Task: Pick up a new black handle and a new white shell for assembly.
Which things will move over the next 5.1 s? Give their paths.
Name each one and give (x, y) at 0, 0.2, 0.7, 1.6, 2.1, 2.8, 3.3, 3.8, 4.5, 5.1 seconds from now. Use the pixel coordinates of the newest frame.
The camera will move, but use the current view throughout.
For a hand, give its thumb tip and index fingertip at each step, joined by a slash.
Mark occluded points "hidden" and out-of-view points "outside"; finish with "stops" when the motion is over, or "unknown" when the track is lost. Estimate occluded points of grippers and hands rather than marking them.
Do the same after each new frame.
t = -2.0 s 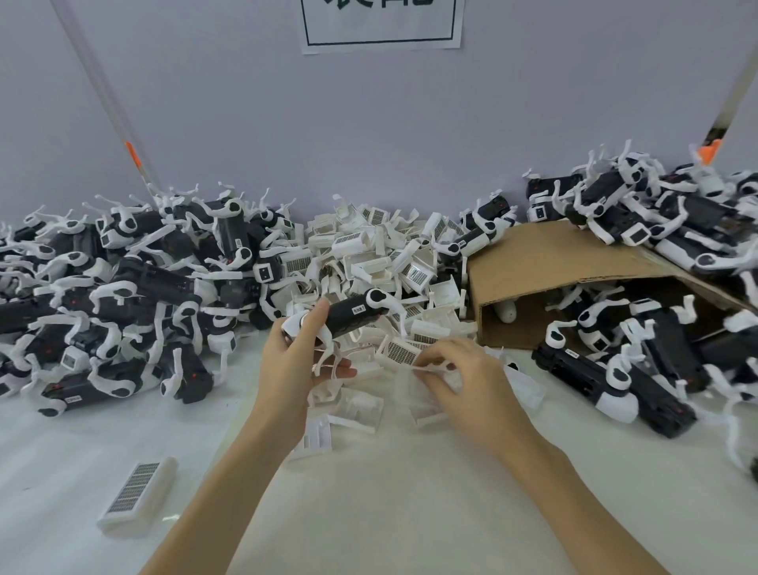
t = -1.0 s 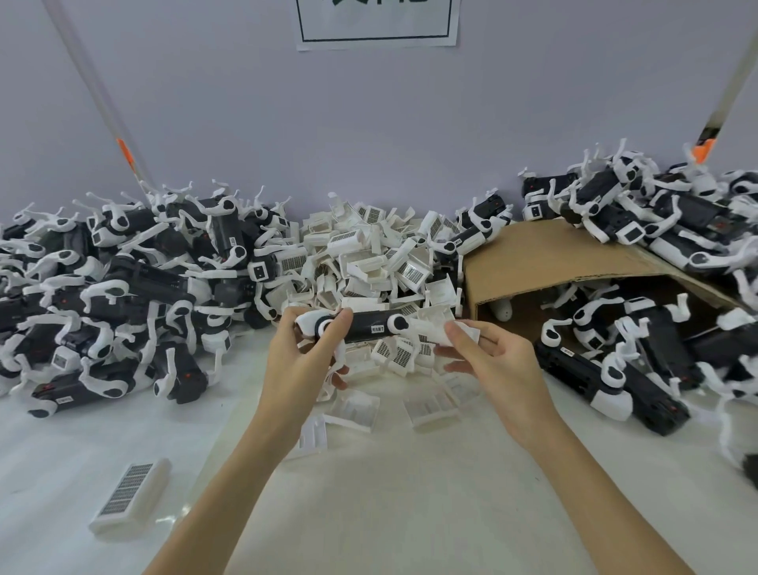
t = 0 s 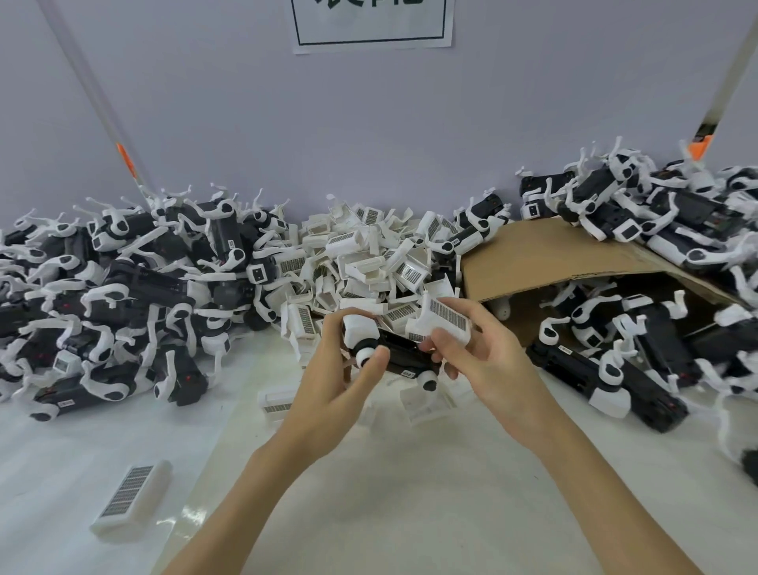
white shell with barcode: (444, 321) (412, 347) (403, 348) (402, 341) (404, 341) (404, 354) (404, 354) (401, 356) (397, 361) (402, 348)
left hand: (383, 347)/(376, 326) (380, 344)/(380, 328) (368, 330)/(373, 309) (393, 359)/(392, 328) (391, 368)/(394, 339) (391, 364)/(379, 315) (382, 353)/(393, 326) (381, 355)/(388, 326) (387, 361)/(388, 330) (396, 359)/(387, 325)
right hand: (433, 331)/(431, 303) (403, 362)/(398, 325) (387, 380)/(399, 315) (398, 369)/(421, 334) (410, 360)/(406, 317) (404, 361)/(411, 323) (402, 364)/(399, 321) (403, 369)/(407, 328) (401, 371)/(404, 343) (403, 370)/(411, 324)

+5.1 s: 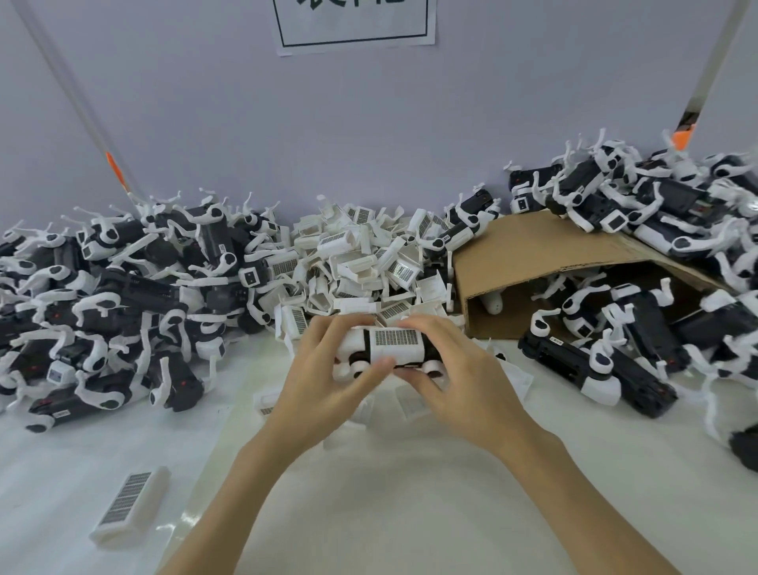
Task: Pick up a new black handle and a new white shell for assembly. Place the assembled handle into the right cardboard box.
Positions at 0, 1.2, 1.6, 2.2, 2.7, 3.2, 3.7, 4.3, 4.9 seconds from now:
black handle with white legs: (388, 350) (395, 348) (374, 340) (743, 136) hidden hidden hidden hidden hidden
white shell with barcode: (394, 345) (408, 343) (378, 330) hidden hidden hidden hidden hidden hidden
black handle with white legs: (174, 379) (174, 379) (174, 379) (174, 379) (166, 377) (190, 360) (387, 361) (394, 336) (385, 343)
left hand: (389, 356)/(379, 322) (412, 354)/(387, 312) (339, 324)/(322, 287) (355, 348)/(355, 337) (219, 357)/(223, 348) (282, 303)/(282, 312) (345, 318)/(361, 348) (370, 330)/(343, 299) (365, 369)/(367, 309)
right hand: (396, 367)/(402, 321) (397, 359)/(395, 313) (396, 347)/(395, 344) (515, 209)/(489, 218) (436, 321)/(425, 317) (422, 334)/(407, 337) (415, 335)/(392, 328) (427, 315)/(404, 322) (456, 301)/(391, 334)

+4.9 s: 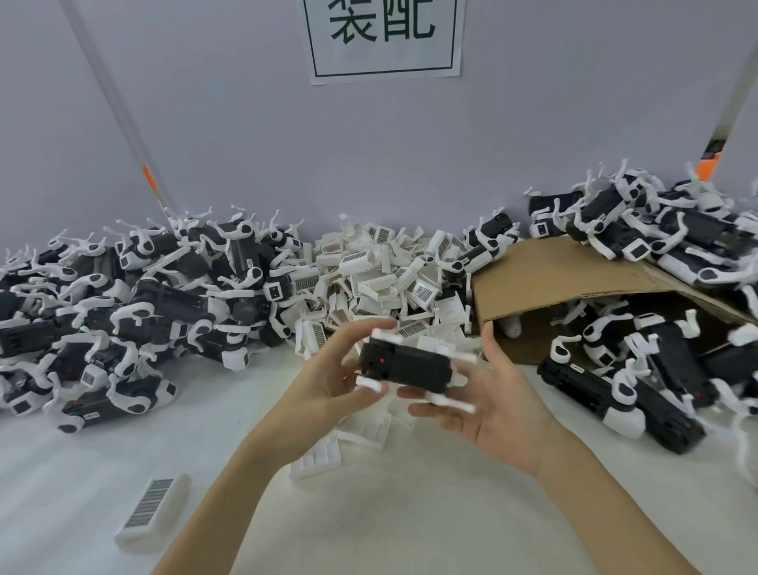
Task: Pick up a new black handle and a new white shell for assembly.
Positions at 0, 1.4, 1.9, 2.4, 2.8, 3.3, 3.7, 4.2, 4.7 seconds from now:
black handle with white legs: (409, 365) (425, 368) (410, 351) (409, 352) (407, 352) (413, 363) (404, 359) (404, 367) (405, 366)
left hand: (384, 389)/(389, 329) (431, 406)/(421, 341) (383, 341)/(378, 322) (386, 354)/(389, 359) (410, 371)/(384, 333) (380, 339)/(386, 348) (405, 381)/(390, 329) (398, 404)/(384, 346) (382, 339)/(387, 363)
right hand: (477, 325)/(411, 355) (419, 352)/(400, 376) (428, 389)/(427, 331) (449, 347)/(426, 357) (417, 376)/(420, 319) (419, 385)/(416, 339) (419, 396)/(424, 336) (422, 393)/(434, 333) (438, 356)/(418, 379)

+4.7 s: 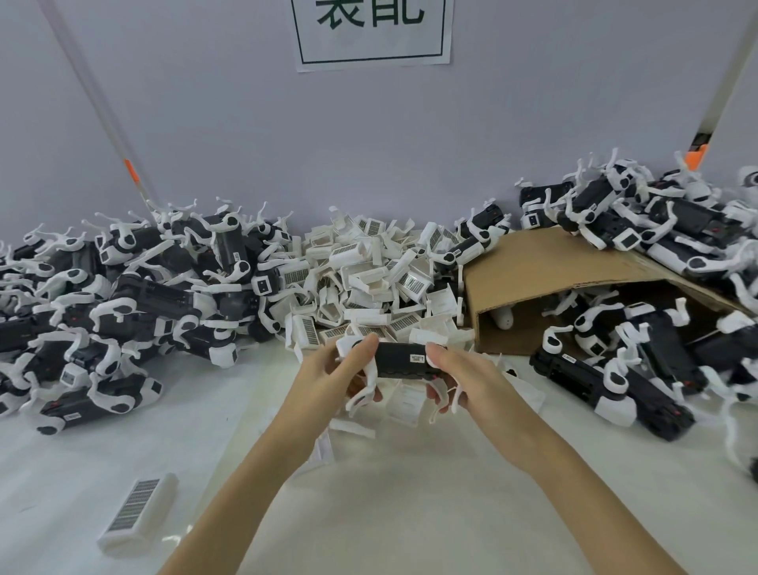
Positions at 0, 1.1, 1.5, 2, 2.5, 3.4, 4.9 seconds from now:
black handle with white legs: (397, 359) (405, 357) (406, 351) (377, 341) (393, 363) (341, 337) (405, 373)
white shell with barcode: (406, 404) (406, 404) (406, 404) (406, 404) (406, 404) (407, 402) (465, 347)
left hand: (374, 332)/(379, 357) (355, 322)/(385, 339) (356, 320)/(386, 326) (394, 366)/(354, 318) (405, 383)/(376, 326) (324, 315)/(331, 330) (390, 348)/(383, 352)
right hand: (431, 348)/(411, 372) (430, 358)/(412, 349) (423, 359)/(418, 339) (397, 395)/(422, 312) (409, 380)/(416, 321) (398, 416)/(394, 393) (450, 328)/(455, 334)

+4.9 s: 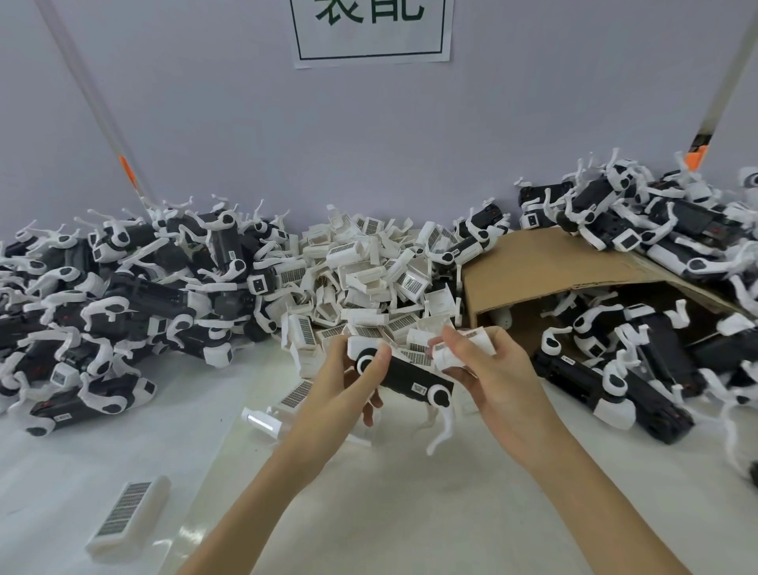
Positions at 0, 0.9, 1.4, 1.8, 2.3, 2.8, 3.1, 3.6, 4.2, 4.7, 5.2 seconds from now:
black handle with white legs: (402, 375) (397, 379) (398, 381) (395, 380) (396, 370) (399, 376) (404, 382) (402, 363) (404, 384) (405, 375) (384, 354)
white shell with barcode: (463, 349) (410, 364) (411, 371) (404, 365) (396, 358) (405, 368) (401, 370) (410, 367) (415, 379) (404, 362) (393, 346)
left hand: (387, 349)/(380, 353) (399, 361)/(399, 360) (404, 363)/(403, 358) (402, 367)/(400, 369) (361, 333)/(359, 316) (397, 383)/(401, 354) (394, 396)/(429, 385) (391, 365)/(387, 332) (389, 375)/(393, 324) (427, 394)/(407, 328) (362, 338)/(343, 292)
right hand: (448, 329)/(453, 335) (400, 394)/(405, 323) (399, 397)/(393, 344) (395, 401)/(397, 356) (399, 387)/(407, 344) (395, 395)/(403, 358) (426, 377)/(407, 372) (389, 382)/(407, 343) (419, 362)/(413, 324) (406, 400)/(390, 355) (394, 381)/(391, 362)

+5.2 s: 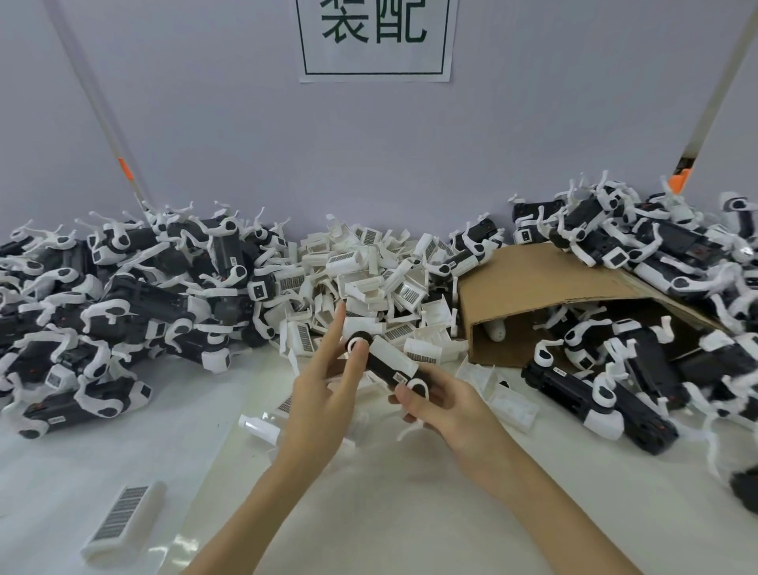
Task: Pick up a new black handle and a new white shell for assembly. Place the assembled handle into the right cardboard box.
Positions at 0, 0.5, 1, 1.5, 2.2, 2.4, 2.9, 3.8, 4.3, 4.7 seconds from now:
black handle with white legs: (385, 362) (441, 303) hidden hidden hidden hidden hidden hidden hidden hidden
white shell with barcode: (393, 354) (452, 291) hidden hidden hidden hidden hidden hidden hidden hidden
black handle with white legs: hidden hidden hidden (228, 287) (294, 250) (373, 278) (407, 360) (408, 357) (423, 368) (415, 357)
left hand: (364, 346)/(346, 300) (328, 322)/(329, 289) (321, 353)/(320, 339) (237, 303)/(234, 277) (302, 274)/(314, 263) (349, 278)/(350, 265) (393, 372)/(378, 314) (375, 388)/(382, 327) (386, 351)/(398, 349) (380, 355)/(388, 336)
right hand: (394, 389)/(390, 370) (468, 292)/(437, 309) (471, 332)/(427, 337) (458, 339)/(430, 343) (456, 345)/(431, 349) (458, 338)/(427, 342) (437, 347)/(420, 349) (469, 331)/(425, 328) (447, 352)/(441, 327) (443, 350)/(438, 324)

